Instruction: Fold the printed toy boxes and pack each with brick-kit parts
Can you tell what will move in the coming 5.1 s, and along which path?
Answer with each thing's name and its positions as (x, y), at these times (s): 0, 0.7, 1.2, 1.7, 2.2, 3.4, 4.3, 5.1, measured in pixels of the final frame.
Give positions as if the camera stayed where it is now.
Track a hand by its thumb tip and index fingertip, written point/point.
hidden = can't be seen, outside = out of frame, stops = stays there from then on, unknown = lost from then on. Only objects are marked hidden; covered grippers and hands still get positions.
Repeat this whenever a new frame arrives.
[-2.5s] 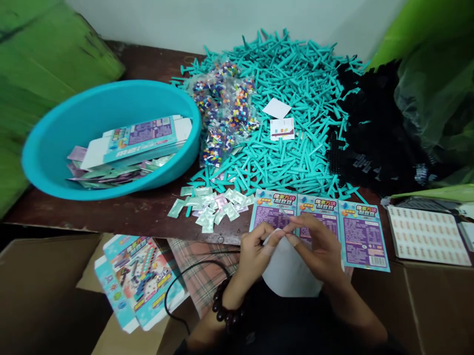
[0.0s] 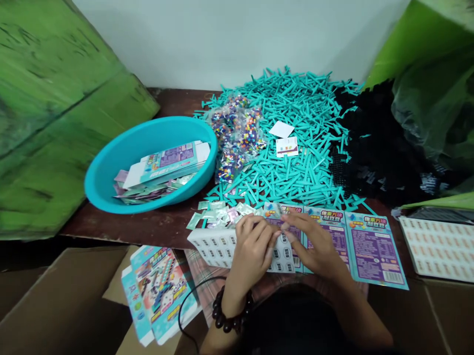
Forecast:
glossy sheet of oval stickers: (241, 249) (246, 262) (256, 265) (257, 263) (273, 262) (276, 258) (275, 258) (278, 265)
left hand: (276, 232)/(278, 237) (279, 234)/(278, 242) (289, 247)/(299, 232) (289, 245)/(301, 229) (306, 254)/(320, 240) (312, 249)/(321, 239) (313, 249)/(322, 239) (320, 260)/(318, 257)
right hand: (291, 234)/(282, 218) (295, 220)/(300, 195) (290, 202)/(291, 182) (313, 196)/(314, 181) (336, 200)/(335, 193) (376, 207)/(372, 207) (374, 207)/(370, 210) (287, 199)/(291, 202)

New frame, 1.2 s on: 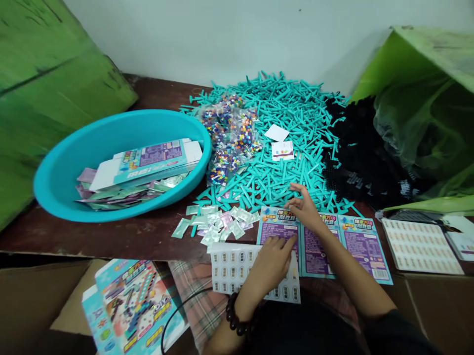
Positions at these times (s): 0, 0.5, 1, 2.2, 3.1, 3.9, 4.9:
glossy sheet of oval stickers: (254, 273) (255, 271) (272, 269) (275, 265) (274, 264) (275, 271) (276, 272)
left hand: (287, 252)/(297, 236) (287, 250)/(298, 233) (303, 259)/(316, 244) (309, 252)/(317, 242) (310, 253)/(318, 242) (317, 263)/(315, 260) (318, 265)/(315, 264)
right hand: (289, 207)/(289, 186) (312, 201)/(313, 186) (332, 204)/(329, 197) (366, 210)/(361, 210) (364, 210)/(359, 214) (285, 204)/(288, 206) (284, 202)/(284, 206)

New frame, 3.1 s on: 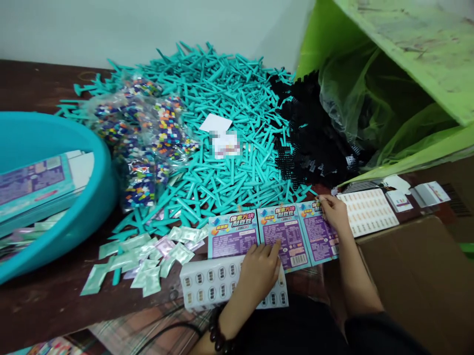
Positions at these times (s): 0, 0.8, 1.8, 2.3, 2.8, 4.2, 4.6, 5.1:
left hand: (273, 256)/(280, 241) (281, 263)/(279, 260) (281, 265)/(280, 265) (281, 264)/(280, 261) (276, 260)/(280, 242) (274, 257)/(282, 241) (274, 255)/(281, 240) (266, 257)/(274, 241)
right hand: (319, 196)/(317, 198) (235, 212)/(240, 213) (234, 210)/(237, 212) (225, 213)/(236, 225) (286, 201)/(279, 210) (292, 208)/(286, 202) (302, 216)/(297, 210) (325, 201)/(321, 197)

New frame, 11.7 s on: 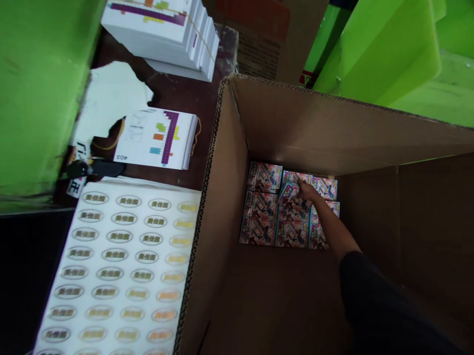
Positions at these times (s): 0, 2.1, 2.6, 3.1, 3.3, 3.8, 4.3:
teal and purple toy box: (290, 194) (302, 218) (302, 218) hidden hidden hidden hidden
right hand: (292, 192)/(294, 183) (265, 204)/(268, 194) (281, 228)/(295, 236) unknown

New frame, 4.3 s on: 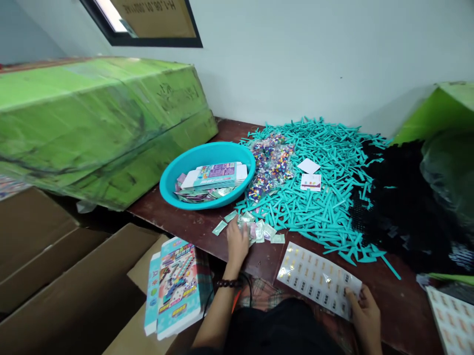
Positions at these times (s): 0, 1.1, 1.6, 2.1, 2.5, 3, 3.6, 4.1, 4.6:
glossy sheet of oval stickers: (319, 281) (317, 277) (316, 277) (316, 275) (315, 276) (315, 276) (318, 273) (315, 275) (314, 273)
bunch of teal plastic tools: hidden hidden hidden (250, 202) (248, 198) (255, 201) (334, 194) hidden hidden
left hand: (246, 224)/(240, 214) (265, 182)/(266, 180) (253, 208)/(245, 204) (247, 204)/(246, 202) (244, 203)/(246, 198) (244, 206)/(245, 199) (327, 196)/(334, 188) (283, 208)/(281, 199) (262, 215)/(265, 203)

